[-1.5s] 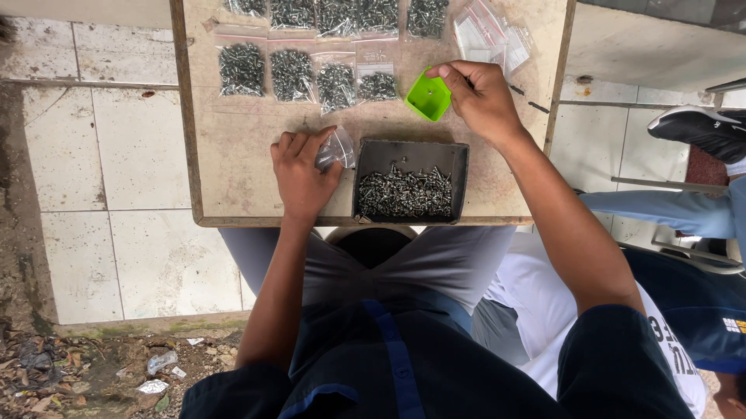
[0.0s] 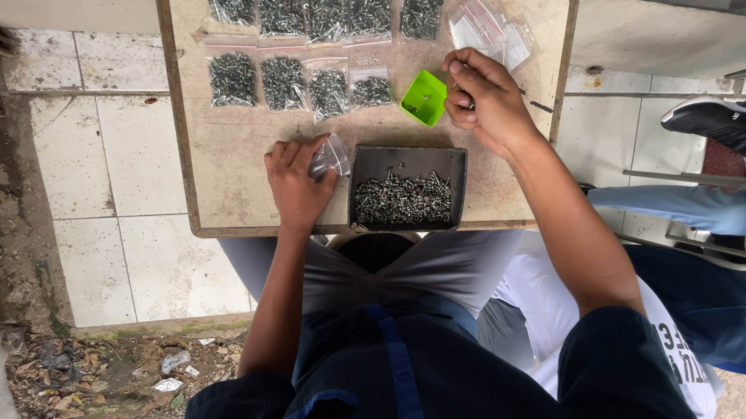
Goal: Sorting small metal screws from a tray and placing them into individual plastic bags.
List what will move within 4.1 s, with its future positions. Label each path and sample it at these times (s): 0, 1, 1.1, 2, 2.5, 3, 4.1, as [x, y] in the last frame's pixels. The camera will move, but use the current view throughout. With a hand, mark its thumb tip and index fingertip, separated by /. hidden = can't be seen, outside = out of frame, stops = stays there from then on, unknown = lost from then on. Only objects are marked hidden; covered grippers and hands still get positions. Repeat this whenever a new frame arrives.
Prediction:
small green plastic cup: [424, 98] [439, 92] [437, 96] [430, 100] [431, 101] [443, 99] [448, 103]
handful of small metal screws: [467, 101] hidden hidden [441, 180] [452, 176] [452, 174] hidden
left hand: [325, 168]/[327, 136] [421, 111]/[437, 62] [424, 123]/[431, 70] [421, 127]/[425, 79] [428, 133]/[425, 76] [430, 122]/[436, 64] [433, 126]/[444, 74]
right hand: [450, 68]/[449, 74] [447, 150]/[429, 163] [446, 152]/[427, 166] [433, 159]/[432, 177] [441, 161]/[447, 177] [436, 163]/[442, 177] [428, 170]/[416, 177]

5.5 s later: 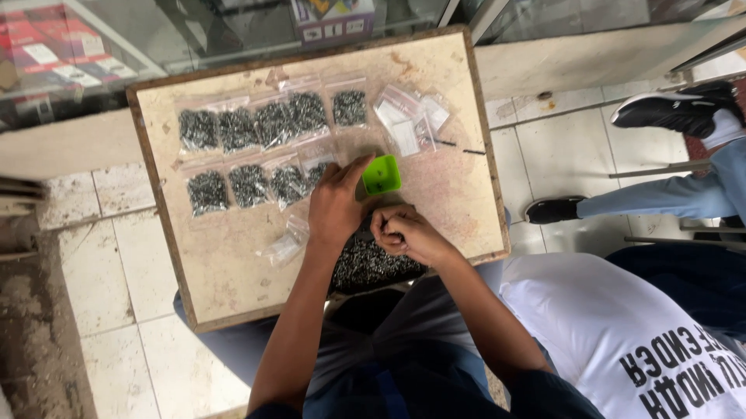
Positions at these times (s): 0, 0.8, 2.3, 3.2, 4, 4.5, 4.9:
handful of small metal screws: [393, 236] [408, 233] [404, 240] hidden hidden hidden [382, 157]
left hand: [377, 197]/[371, 156] [367, 188]/[358, 148] [376, 196]/[365, 153] [370, 196]/[359, 153] [356, 182]/[362, 158] [371, 197]/[360, 164] [370, 200]/[362, 162]
right hand: [383, 232]/[375, 237] [398, 219]/[395, 218] [392, 210]/[397, 232] [366, 140]/[372, 156] [375, 164]/[369, 180] [366, 158]/[367, 170] [367, 157]/[363, 163]

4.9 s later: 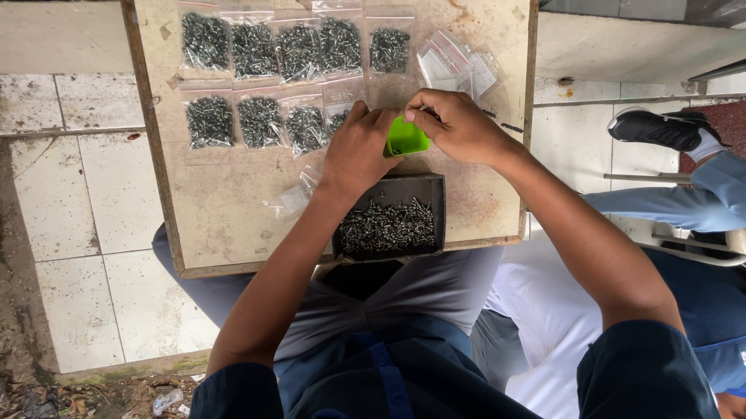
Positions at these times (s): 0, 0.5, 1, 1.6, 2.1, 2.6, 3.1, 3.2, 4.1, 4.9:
small green plastic cup: [407, 135] [406, 132] [405, 134] [406, 133] [407, 132] [406, 130] [405, 133] [405, 134] [403, 125] [417, 188]
handful of small metal screws: [429, 113] [432, 115] [419, 118] [426, 113] hidden hidden hidden hidden hidden [433, 208]
left hand: [396, 160]/[397, 115] [393, 149]/[401, 111] [399, 156]/[398, 112] [396, 155]/[397, 111] [398, 158]/[398, 110] [396, 150]/[400, 107] [397, 155]/[397, 110] [396, 153]/[393, 114] [394, 148]/[400, 110] [428, 198]/[412, 185]
right hand: [412, 109]/[405, 115] [416, 114]/[410, 117] [401, 120]/[406, 120] [401, 114]/[405, 123] [409, 97]/[405, 114] [420, 114]/[411, 128] [416, 110]/[404, 122] [414, 111]/[402, 124] [420, 112]/[425, 112] [438, 179]/[426, 171]

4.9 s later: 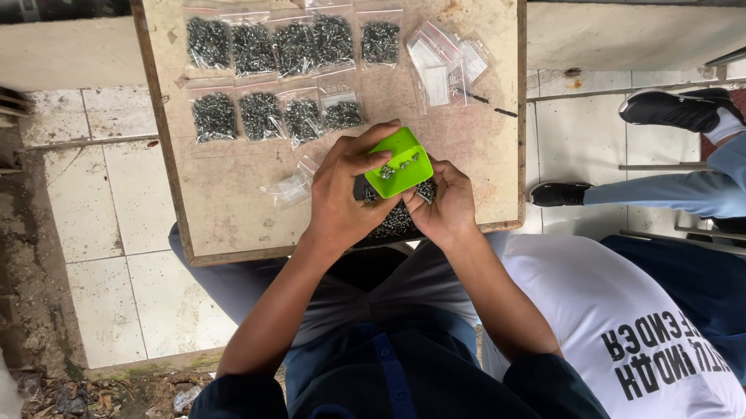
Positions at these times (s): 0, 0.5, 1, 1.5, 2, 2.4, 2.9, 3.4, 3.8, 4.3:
small green plastic cup: [397, 162] [393, 120] [394, 123] [393, 123] [399, 121] [397, 119] [394, 124] [389, 123] [391, 128] [394, 129]
handful of small metal screws: [427, 192] [436, 178] [436, 162] [435, 144] [435, 125] hidden hidden hidden hidden hidden
left hand: [410, 173]/[391, 157] [393, 144]/[386, 98] [379, 136]/[390, 100] [379, 135]/[389, 99] [380, 136]/[390, 98] [391, 138]/[385, 99] [387, 152]/[381, 107] [387, 149]/[379, 100] [384, 147]/[388, 106] [382, 152]/[386, 106]
right hand: [430, 163]/[418, 157] [439, 149]/[432, 149] [421, 100]/[415, 118] [406, 80]/[405, 104] [427, 73]/[435, 120] [409, 69]/[426, 109] [427, 88]/[417, 130] [394, 98]/[403, 132] [401, 92]/[409, 125] [422, 89]/[427, 121]

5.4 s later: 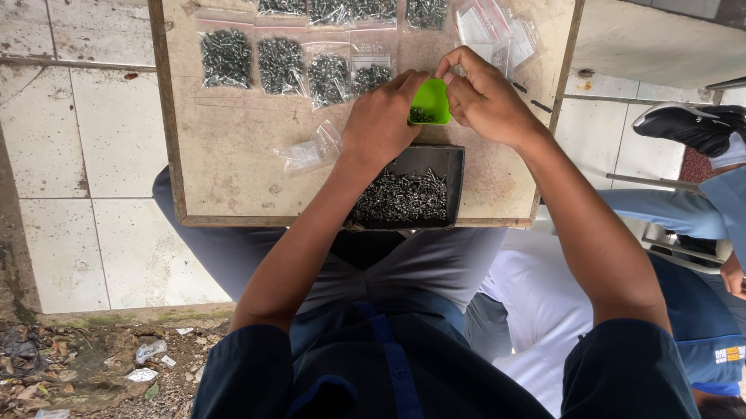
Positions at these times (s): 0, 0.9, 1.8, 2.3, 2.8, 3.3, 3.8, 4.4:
handful of small metal screws: hidden [465, 99] hidden hidden [520, 128] [508, 139] hidden hidden
right hand: [447, 77]/[440, 79] [450, 84]/[439, 91] [442, 72]/[444, 83] [447, 66]/[444, 76] [488, 119]/[492, 112] [476, 133]/[480, 130] [466, 72]/[449, 84] [435, 88]/[436, 88]

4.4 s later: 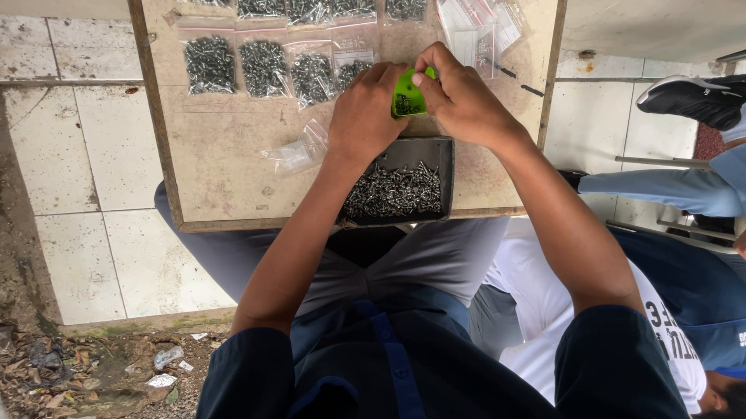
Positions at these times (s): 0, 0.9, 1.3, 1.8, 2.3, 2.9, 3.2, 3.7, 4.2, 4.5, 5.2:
left hand: [406, 116]/[404, 71] [407, 113]/[407, 87] [413, 106]/[406, 77] [354, 61]/[366, 44] [396, 113]/[413, 97] [376, 211]/[391, 198] [368, 179]/[367, 175] [330, 173]/[330, 174] stops
right hand: [417, 79]/[419, 79] [407, 81]/[425, 92] [431, 61]/[423, 70] [438, 76]/[422, 72] [425, 103]/[417, 103] [437, 188]/[412, 174] [434, 200]/[393, 177] [378, 221]/[348, 210] [398, 220]/[356, 220] [425, 224]/[384, 222] [406, 207]/[393, 204]

